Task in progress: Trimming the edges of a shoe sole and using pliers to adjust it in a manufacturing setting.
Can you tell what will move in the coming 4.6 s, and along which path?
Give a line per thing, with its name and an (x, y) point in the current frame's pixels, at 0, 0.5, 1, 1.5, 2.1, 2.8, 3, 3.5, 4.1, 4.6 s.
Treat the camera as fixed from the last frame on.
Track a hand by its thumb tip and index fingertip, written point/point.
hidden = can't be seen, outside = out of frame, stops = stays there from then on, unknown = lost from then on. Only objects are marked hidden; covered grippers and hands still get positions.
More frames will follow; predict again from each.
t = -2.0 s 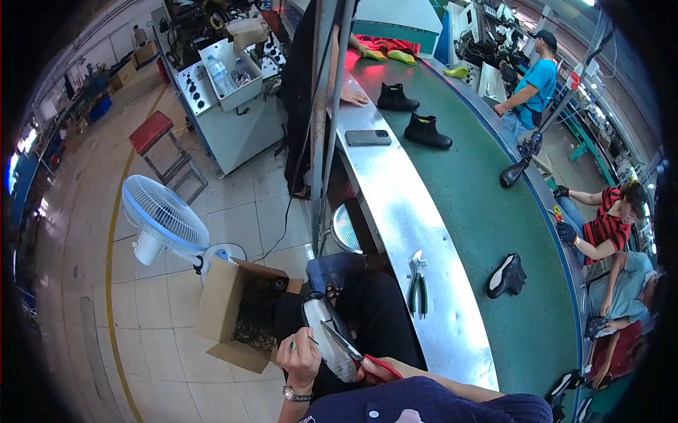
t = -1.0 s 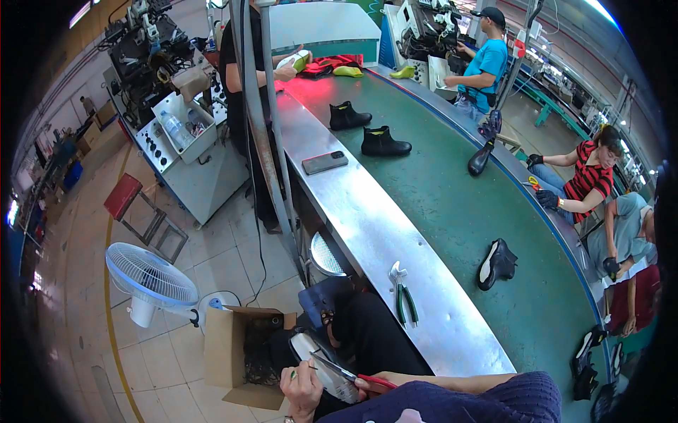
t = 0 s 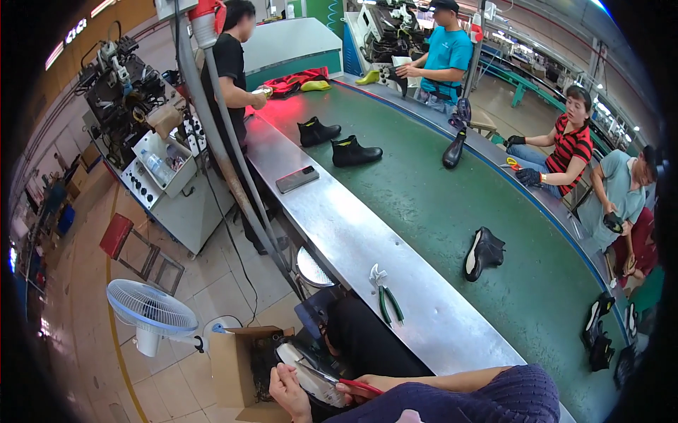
red-handled scissors: (337, 381) (334, 377) (337, 378) (350, 381) (388, 362) (377, 290) (369, 284) (372, 286) (368, 297) (354, 313)
left hand: (276, 366)/(292, 376) (289, 365)/(298, 375) (298, 371)/(304, 379) (227, 374)/(221, 365) (354, 365)/(356, 350) (342, 285)/(345, 281) (337, 276)/(342, 276) (335, 280)/(336, 279) (337, 296)/(331, 312) (339, 311)/(335, 323)
right hand: (335, 385)/(348, 402) (335, 386)/(345, 401) (336, 386)/(346, 402) (342, 378)/(351, 401) (366, 366)/(357, 375) (374, 286)/(361, 281) (366, 277)/(356, 274) (375, 274)/(368, 270) (361, 287)/(359, 288) (366, 291)/(362, 291)

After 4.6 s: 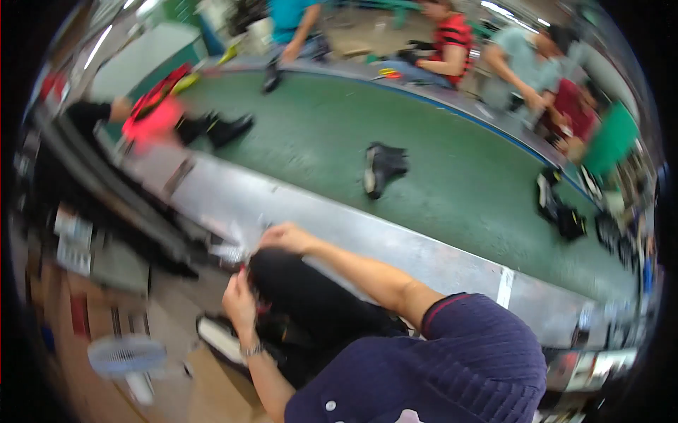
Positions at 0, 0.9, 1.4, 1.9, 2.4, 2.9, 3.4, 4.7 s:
red-handled scissors: (239, 264) (212, 245) (247, 210) (248, 204) stops
green-handled lasting pliers: (285, 240) (285, 240) (285, 240) (304, 244) (230, 271) (217, 273) (190, 268) (202, 276)
black ankle boot with white insole: (228, 342) (228, 342) (228, 342) (234, 285) (232, 279) (235, 287) (231, 288) (231, 292)
left hand: (244, 270)/(250, 283) (214, 245)/(225, 254) (256, 330)/(238, 315) (236, 271)/(230, 261) (218, 261)/(214, 262) (260, 288)/(223, 271) (251, 286)/(230, 274) (249, 286)/(232, 278)
right hand: (264, 241)/(264, 242) (233, 237)/(234, 231) (266, 200)/(274, 186) (317, 232)/(317, 221) (280, 264)/(263, 247) (271, 271)/(249, 254) (241, 256)/(222, 238) (251, 262)/(230, 245)

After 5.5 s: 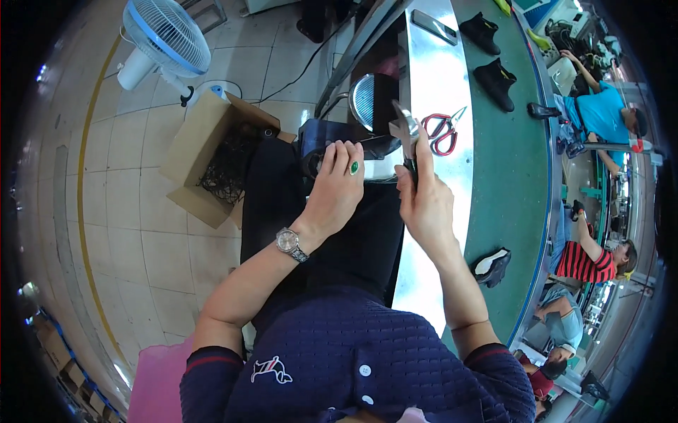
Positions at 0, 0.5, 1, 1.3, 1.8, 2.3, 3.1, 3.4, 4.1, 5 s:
green-handled lasting pliers: (408, 148) (372, 156) (361, 162) (401, 174) (314, 218) (318, 227) (297, 180) (297, 195) (325, 236) (285, 237)
black ankle boot with white insole: (358, 161) (364, 160) (363, 157) (362, 185) (308, 208) (316, 211) (317, 214) (315, 212) (322, 206) (320, 206)
left hand: (351, 177)/(356, 147) (347, 183)/(350, 149) (333, 186)/(338, 142) (326, 216)/(303, 151) (286, 212)/(283, 206) (286, 207)/(302, 187) (313, 198)/(308, 170) (316, 213)/(308, 169) (285, 215)/(306, 193) (314, 236)/(300, 187)
right hand: (399, 174)/(415, 128) (381, 184)/(388, 136) (369, 186)/(374, 143) (402, 198)/(406, 165) (344, 241)/(323, 200) (349, 245)/(319, 211) (334, 194)/(300, 155) (338, 209)/(301, 171) (370, 238)/(304, 239) (325, 239)/(285, 206)

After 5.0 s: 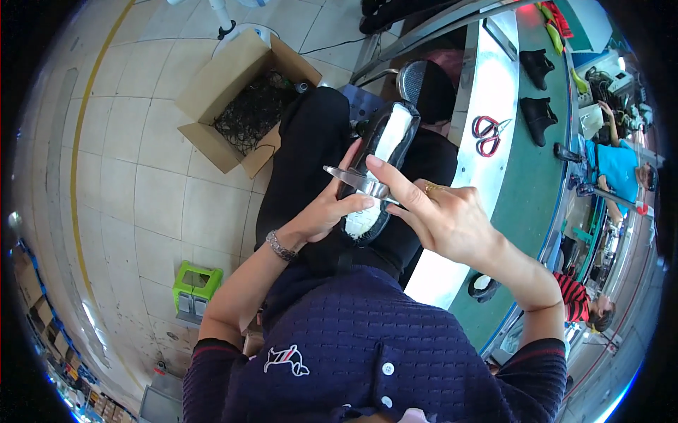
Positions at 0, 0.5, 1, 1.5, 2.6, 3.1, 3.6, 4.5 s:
green-handled lasting pliers: (376, 190) (361, 210) (356, 213) (332, 227) (450, 218) (452, 237) stops
black ankle boot with white insole: (379, 169) (376, 169) (376, 171) (369, 167) (386, 188) (414, 224) (443, 201) (486, 227)
left hand: (369, 199)/(357, 145) (366, 229)/(352, 148) (362, 241)/(350, 166) (356, 239)/(349, 155) (371, 234)/(377, 145) (377, 234)/(432, 226) (413, 227)/(455, 289) (466, 239)/(460, 219)
right hand: (393, 205)/(372, 156) (399, 223)/(352, 194) (393, 230)/(349, 204) (390, 232)/(355, 199) (440, 231)/(451, 214) (432, 158)/(405, 138) (446, 180)/(434, 124) (503, 229)/(526, 187)

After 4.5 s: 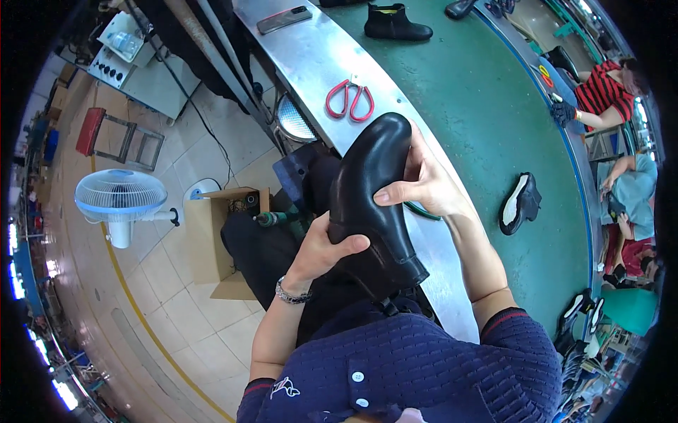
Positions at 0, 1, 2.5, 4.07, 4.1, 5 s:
green-handled lasting pliers: (422, 209) (422, 209) hidden (285, 84) (279, 85) (245, 93)
black ankle boot with white insole: (376, 206) (376, 226) (289, 201) (259, 172) (257, 172) (254, 176)
left hand: (364, 240)/(363, 216) (366, 252)/(366, 231) (265, 238)/(217, 191) (269, 173)/(260, 146) (266, 172)/(258, 145) (264, 169)/(256, 145)
right hand: (377, 201)/(380, 118) (387, 201)/(382, 133) (329, 180)/(329, 158) (273, 71)/(279, 80) (267, 72)/(273, 81) (231, 87)/(242, 96)

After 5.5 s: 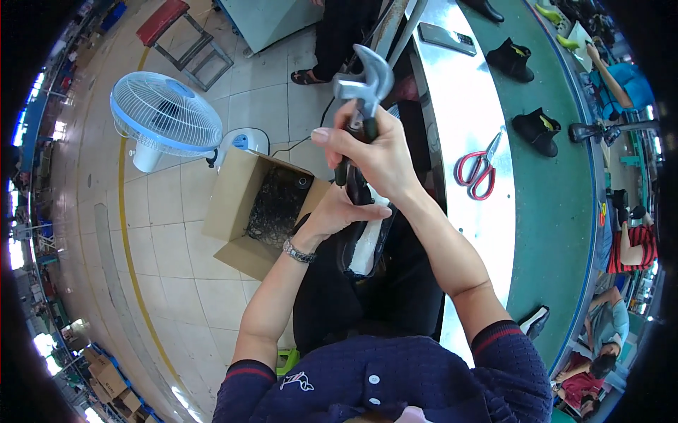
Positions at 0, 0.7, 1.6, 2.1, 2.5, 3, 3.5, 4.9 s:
green-handled lasting pliers: (361, 114) (403, 191) (397, 188) (391, 177) (368, 173) (391, 182) (473, 246) (478, 278)
black ankle boot with white insole: (366, 222) (383, 205) (382, 202) (377, 193) (376, 194) (368, 189) (307, 189) (546, 273)
left hand: (384, 219)/(373, 181) (357, 185)/(372, 175) (364, 185)/(371, 175) (374, 181)/(373, 172) (381, 186)/(362, 150) (386, 206)/(364, 145) (241, 178)/(266, 168) (388, 304)/(400, 283)
right hand: (326, 132)/(337, 128) (424, 202)/(396, 174) (412, 206)/(393, 171) (427, 186)/(396, 159) (400, 180)/(367, 145) (398, 187)/(381, 151) (463, 255)/(479, 234) (531, 139)/(538, 133)

